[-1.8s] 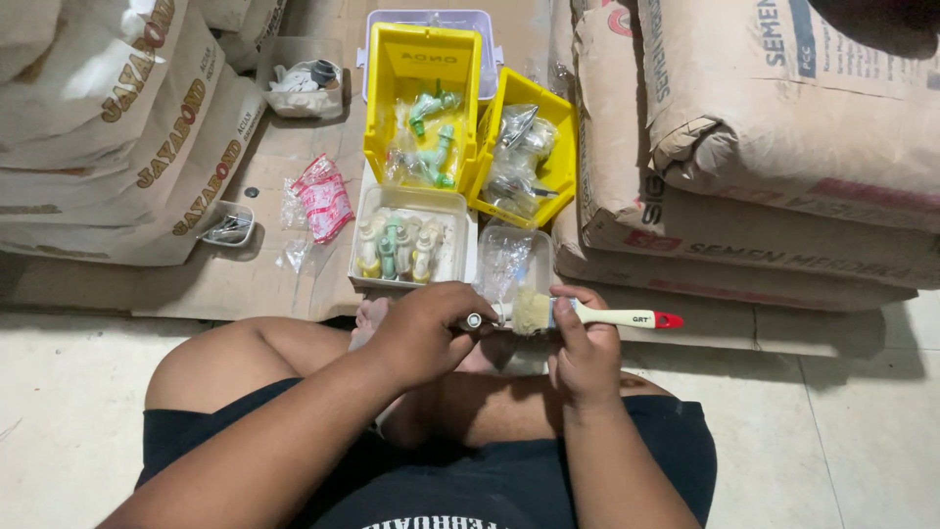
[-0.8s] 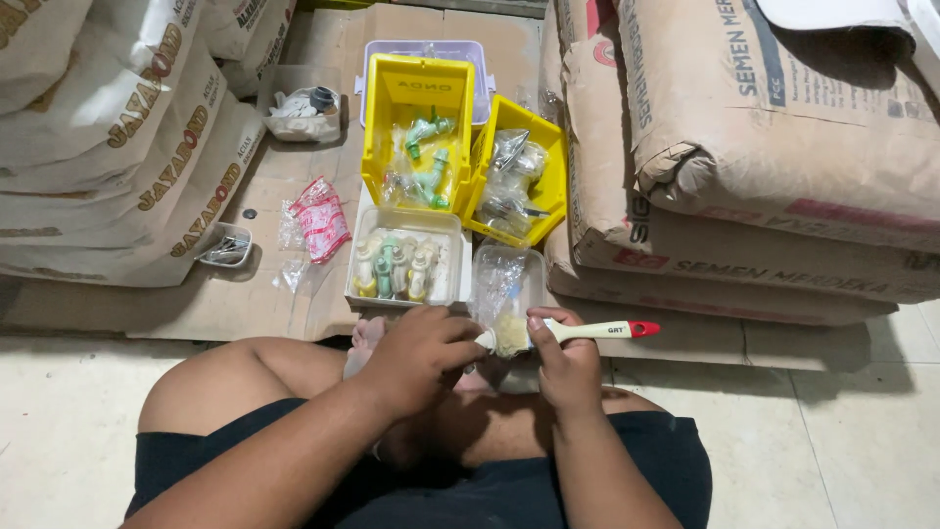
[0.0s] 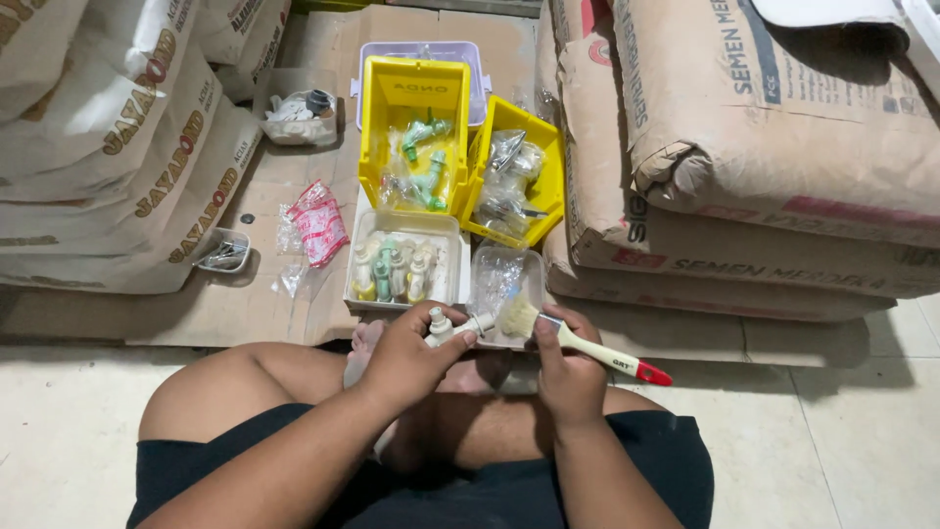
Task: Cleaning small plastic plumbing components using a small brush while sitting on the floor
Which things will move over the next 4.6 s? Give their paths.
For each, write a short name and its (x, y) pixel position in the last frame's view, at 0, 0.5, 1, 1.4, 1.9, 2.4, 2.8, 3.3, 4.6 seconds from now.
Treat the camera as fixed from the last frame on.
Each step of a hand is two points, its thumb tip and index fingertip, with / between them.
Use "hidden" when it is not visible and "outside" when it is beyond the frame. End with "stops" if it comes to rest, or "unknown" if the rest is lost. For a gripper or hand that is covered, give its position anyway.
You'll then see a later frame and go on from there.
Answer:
cream paintbrush with red tip: (585, 347) (566, 366) (562, 367) (541, 378) (519, 373) (519, 374) (524, 378) (518, 378) (515, 387)
left hand: (464, 330)/(461, 313) (472, 331)/(463, 328) (466, 324)/(455, 318) (460, 322)/(450, 315) (467, 328)/(457, 316) (458, 327)/(448, 321) (459, 332)/(450, 325) (462, 334)/(451, 329) (446, 336)/(440, 330)
right hand: (544, 322)/(550, 311) (519, 340)/(522, 328) (515, 332)/(527, 318) (494, 346)/(505, 330) (475, 345)/(477, 333) (479, 346)/(480, 337) (483, 348)/(485, 341) (480, 348)/(480, 342) (474, 354)/(479, 343)

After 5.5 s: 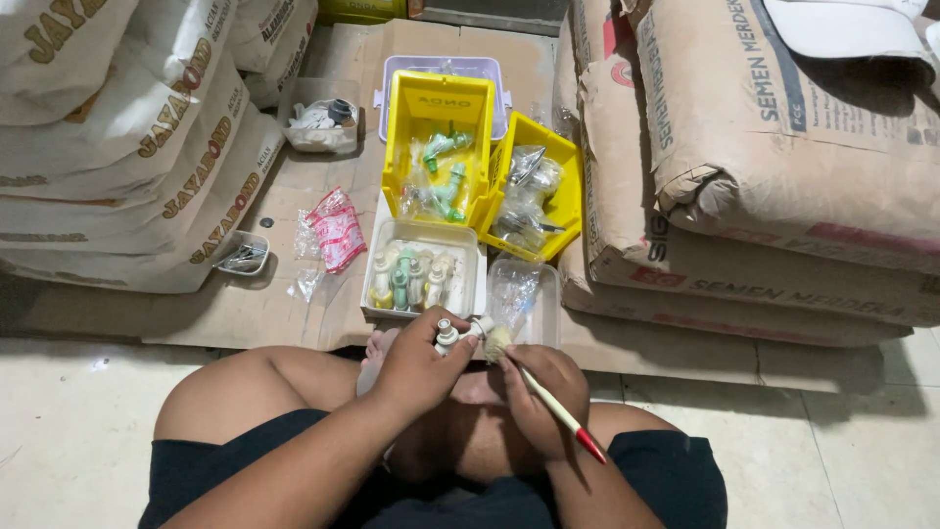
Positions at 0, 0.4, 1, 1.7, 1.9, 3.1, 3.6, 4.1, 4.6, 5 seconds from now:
cream paintbrush with red tip: (543, 394) (543, 400) (549, 390) (552, 387) (562, 382) (569, 381) (569, 374) (582, 377) (565, 382) (561, 391)
white plastic faucet with tan nozzle: (458, 336) (459, 334) (458, 337) (472, 329) (470, 321) (490, 346) (478, 329) (490, 349) (468, 319) (481, 356)
left hand: (471, 339)/(464, 334) (471, 338)/(464, 332) (473, 339)/(466, 334) (486, 333)/(481, 315) (479, 331)/(475, 314) (495, 358)/(497, 337) (484, 337)/(486, 323) (493, 363)/(497, 346) (474, 331)/(479, 314) (490, 364)/(494, 350)
right hand: (504, 359)/(509, 352) (504, 363)/(510, 356) (512, 359)/(516, 346) (516, 352)/(519, 339) (526, 347)/(532, 334) (532, 348)/(537, 335) (528, 345)/(535, 333) (538, 346)/(545, 334) (522, 352)/(528, 339) (522, 354)/(528, 342)

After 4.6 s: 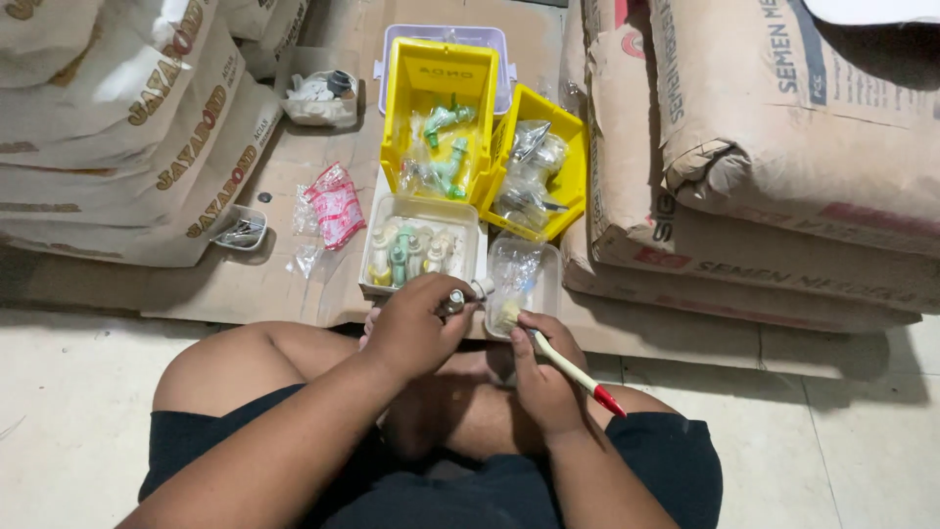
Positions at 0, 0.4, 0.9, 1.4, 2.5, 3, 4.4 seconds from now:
cream paintbrush with red tip: (560, 361) (555, 370) (560, 364) (563, 353) (575, 356) (592, 333) (584, 339)
white plastic faucet with tan nozzle: (463, 297) (476, 334) (468, 318) (477, 334) (490, 334) (489, 299) (491, 309)
left hand: (469, 309)/(474, 292) (484, 342)/(489, 328) (479, 323)/(478, 313) (473, 342)/(496, 293) (483, 344)/(485, 328) (492, 313)/(496, 289) (487, 321)/(492, 301)
right hand: (517, 330)/(524, 318) (517, 333)/(523, 320) (524, 329)/(529, 317) (516, 335)/(525, 322) (524, 353)/(524, 342) (543, 313)/(549, 307) (524, 327)/(534, 320)

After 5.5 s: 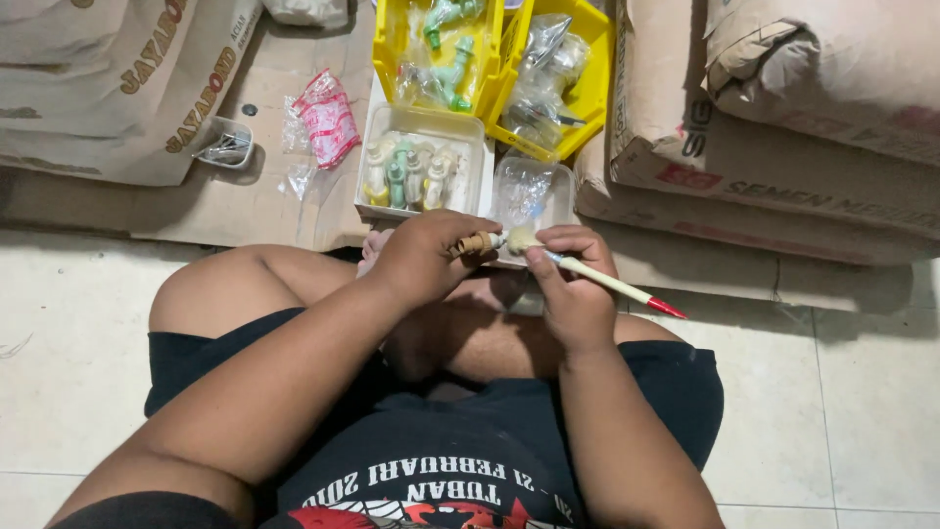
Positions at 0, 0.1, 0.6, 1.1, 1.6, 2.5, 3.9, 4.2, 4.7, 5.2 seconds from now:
cream paintbrush with red tip: (595, 275) (587, 278) (589, 269) (605, 272) (589, 264) (566, 278) (584, 280) (562, 284) (556, 296) (528, 315)
white plastic faucet with tan nozzle: (483, 241) (486, 248) (490, 251) (490, 252) (492, 253) (469, 258) (476, 262) (470, 260) (464, 254) (462, 267)
left hand: (479, 255)/(497, 228) (479, 260)/(500, 234) (475, 261)/(499, 234) (475, 269)/(496, 237) (494, 266)/(493, 243) (465, 252)/(480, 229) (476, 233)/(482, 238) (472, 230)/(481, 230) (481, 236)/(471, 241) (468, 236)/(464, 259)
right hand: (529, 247)/(552, 249) (520, 252)/(543, 254) (522, 245)/(545, 248) (528, 254)/(554, 257) (529, 245)/(547, 246) (511, 269)/(522, 248) (520, 263)/(535, 247) (495, 282)/(505, 262) (491, 274)/(504, 261) (465, 298)/(465, 290)

